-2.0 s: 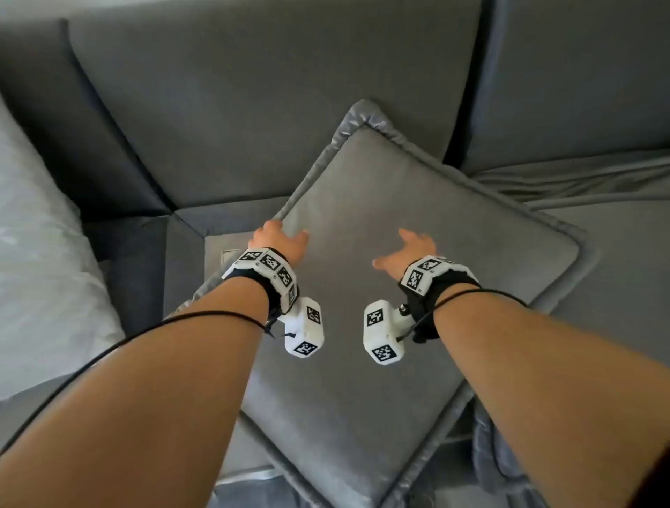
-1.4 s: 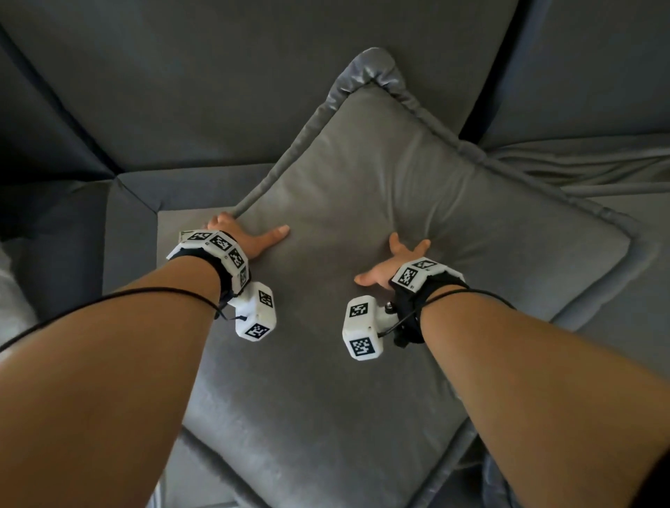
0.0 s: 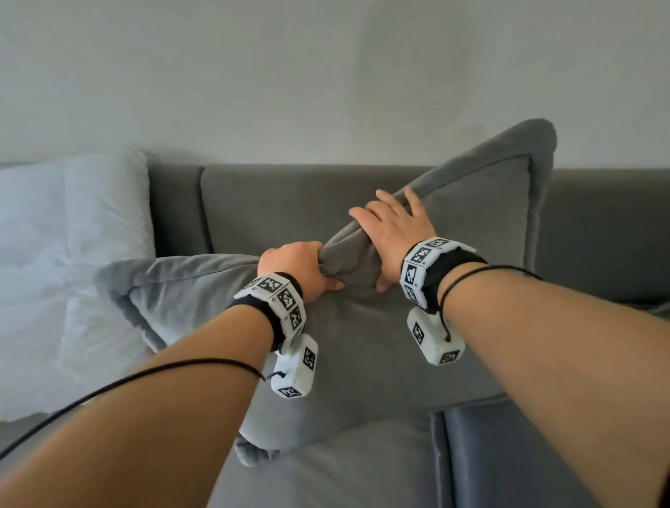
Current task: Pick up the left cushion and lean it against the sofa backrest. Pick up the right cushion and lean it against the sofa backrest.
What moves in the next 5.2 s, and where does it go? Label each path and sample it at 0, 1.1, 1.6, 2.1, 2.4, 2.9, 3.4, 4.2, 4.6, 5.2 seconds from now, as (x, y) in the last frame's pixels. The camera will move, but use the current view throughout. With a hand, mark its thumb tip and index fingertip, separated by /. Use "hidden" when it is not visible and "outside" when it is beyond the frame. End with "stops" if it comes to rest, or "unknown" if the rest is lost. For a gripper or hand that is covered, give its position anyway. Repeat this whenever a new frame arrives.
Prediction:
gray velvet cushion: (351, 325) (349, 223) (340, 225) (340, 230) (343, 233) (375, 187) stops
gray velvet cushion: (513, 461) (513, 461) (513, 461) (513, 461) (513, 461) (513, 461) (513, 461) (513, 461) (513, 461) (625, 440)
left hand: (345, 281)/(325, 264) (346, 177)/(329, 164) (339, 173)/(324, 152) (342, 173)/(327, 145) (343, 176)/(327, 148) (390, 178)/(377, 137) (522, 252)/(522, 220) (669, 462)/(663, 422) (622, 441)/(616, 406) (588, 378)/(544, 328)
right hand: (381, 289)/(360, 213) (378, 166)/(377, 156) (360, 180)/(364, 137) (356, 183)/(359, 137) (356, 185)/(361, 140) (386, 203)/(401, 162) (508, 276)/(555, 253) outside (626, 489)/outside (605, 483)/outside

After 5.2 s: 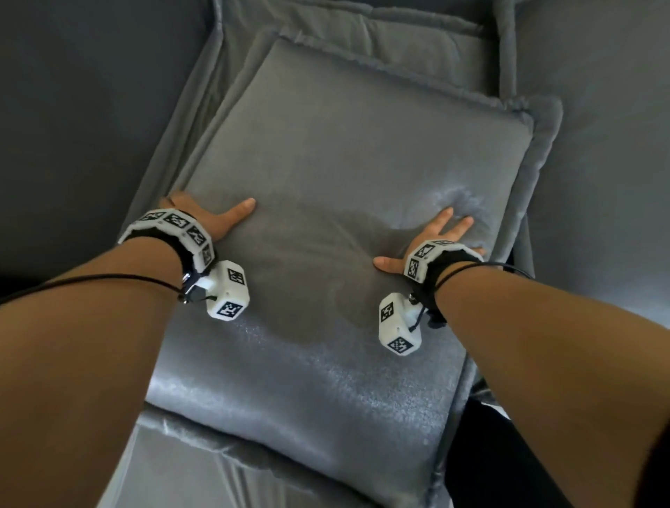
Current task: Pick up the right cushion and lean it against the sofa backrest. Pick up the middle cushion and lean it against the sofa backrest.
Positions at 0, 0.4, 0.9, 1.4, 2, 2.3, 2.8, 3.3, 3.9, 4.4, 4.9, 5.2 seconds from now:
gray velvet cushion: (330, 246) (332, 246) (306, 225) (287, 211) outside (65, 43) outside outside outside (86, 14) stops
left hand: (255, 199)/(177, 201) (251, 200)/(201, 208) (251, 148)/(160, 135) outside unknown
right hand: (376, 261)/(453, 208) (379, 262)/(453, 208) (366, 192)/(325, 54) outside unknown

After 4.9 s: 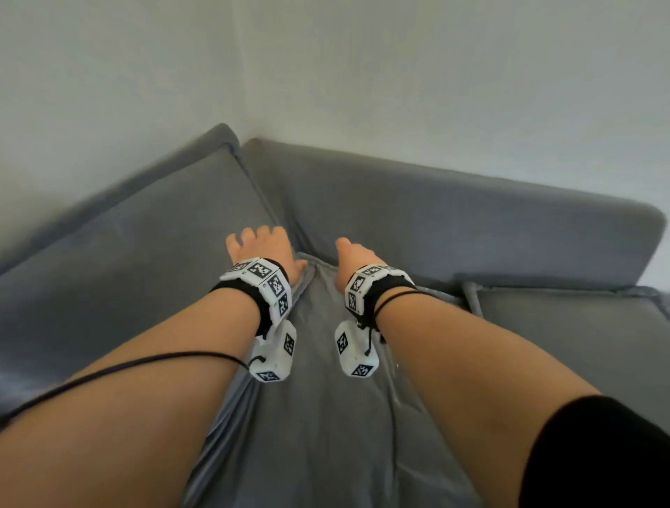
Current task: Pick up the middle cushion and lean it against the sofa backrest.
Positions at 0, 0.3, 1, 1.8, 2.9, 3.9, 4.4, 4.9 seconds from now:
gray velvet cushion: (586, 346) (586, 346) (586, 346) outside outside outside outside outside
left hand: (308, 258)/(278, 238) (447, 283)/(421, 265) outside/(635, 380) outside/(660, 381) outside outside/(668, 191) (650, 267)/(633, 251) (666, 305)/(620, 253)
right hand: (344, 276)/(343, 255) (487, 304)/(483, 294) outside outside outside outside outside outside

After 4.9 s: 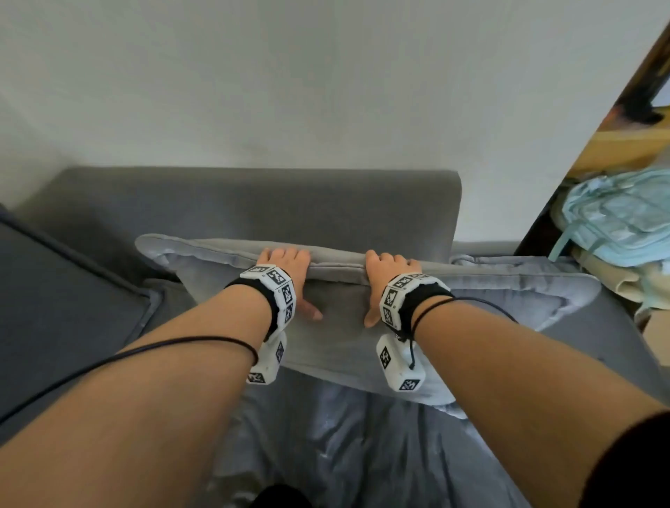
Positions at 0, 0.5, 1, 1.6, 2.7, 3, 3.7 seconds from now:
gray velvet cushion: (351, 325) (331, 305) (234, 222) (218, 215) (246, 211) (251, 215) (244, 217)
left hand: (321, 314)/(305, 264) (310, 280)/(306, 247) (212, 215)/(208, 191) (195, 189)/(191, 177) (235, 205)/(231, 159) (239, 204)/(235, 170) (230, 212)/(222, 173)
right hand: (364, 327)/(373, 261) (361, 279)/(363, 259) (250, 201)/(261, 184) (232, 175)/(245, 170) (283, 214)/(290, 180) (287, 212)/(293, 181) (288, 222)/(293, 187)

